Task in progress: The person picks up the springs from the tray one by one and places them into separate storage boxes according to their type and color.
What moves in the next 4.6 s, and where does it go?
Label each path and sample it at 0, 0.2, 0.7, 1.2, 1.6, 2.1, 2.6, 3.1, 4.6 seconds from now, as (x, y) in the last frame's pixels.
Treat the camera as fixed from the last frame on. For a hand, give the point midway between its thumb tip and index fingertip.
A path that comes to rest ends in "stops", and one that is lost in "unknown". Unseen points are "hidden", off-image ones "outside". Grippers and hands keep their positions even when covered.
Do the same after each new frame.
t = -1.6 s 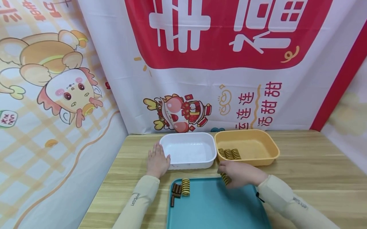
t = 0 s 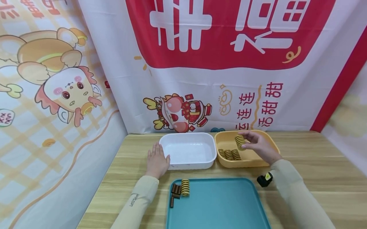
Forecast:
large yellow spring: (240, 142) (243, 140) (243, 144) (246, 152) (244, 154) (245, 154) (255, 156) stops
right hand: (236, 139) (238, 138) (238, 143) (240, 153) (240, 156) (240, 155) (226, 147) (188, 187) (180, 188)

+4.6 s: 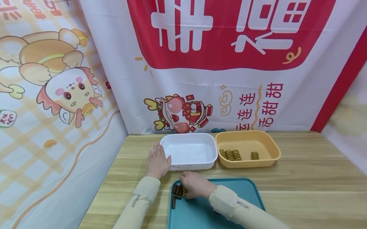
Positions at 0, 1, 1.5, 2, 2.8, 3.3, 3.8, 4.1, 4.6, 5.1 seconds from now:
large yellow spring: (185, 190) (188, 187) (200, 166) (218, 148) (232, 132) (239, 130) (245, 132) (246, 139) (244, 151) (242, 154)
right hand: (182, 189) (182, 186) (194, 167) (213, 147) (228, 131) (235, 129) (240, 132) (241, 137) (239, 152) (239, 154)

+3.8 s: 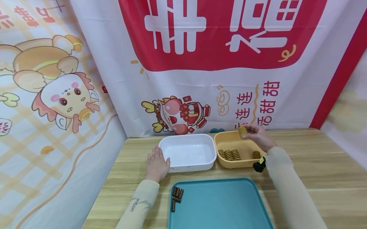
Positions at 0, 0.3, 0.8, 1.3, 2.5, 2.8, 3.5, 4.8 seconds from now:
large yellow spring: (243, 132) (244, 138) (243, 151) (241, 153) stops
right hand: (238, 131) (239, 137) (238, 152) (238, 153) (256, 135) (261, 136) (255, 136) (257, 137)

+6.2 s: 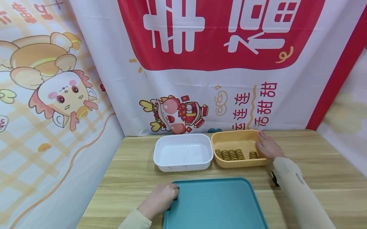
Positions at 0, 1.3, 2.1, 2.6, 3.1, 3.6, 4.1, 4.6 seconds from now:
small brown spring: (169, 207) hidden hidden hidden (187, 179) (181, 161) (172, 146) (173, 157)
left hand: (173, 195) (169, 206) (171, 200) (175, 198) (186, 179) (179, 160) (170, 146) (172, 158)

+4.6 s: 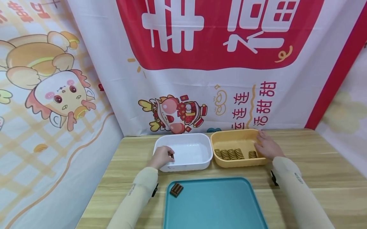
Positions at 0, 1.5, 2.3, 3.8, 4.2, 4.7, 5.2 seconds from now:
small brown spring: (179, 190) (179, 190) (179, 190) (179, 190) (182, 191) (182, 192) (185, 180)
left hand: (172, 158) (177, 173) (172, 194) (174, 198) (177, 197) (180, 195) (184, 182)

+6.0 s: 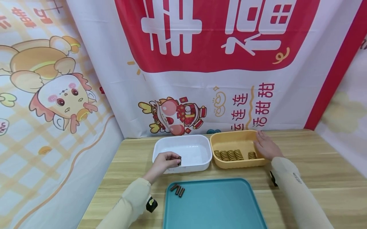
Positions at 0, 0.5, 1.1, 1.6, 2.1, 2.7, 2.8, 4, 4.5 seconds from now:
small brown spring: (179, 161) (177, 153) (179, 156) (175, 162) (178, 162) (185, 163) stops
left hand: (178, 159) (175, 152) (177, 155) (174, 160) (174, 160) (180, 158) (183, 163) (183, 189) (181, 191)

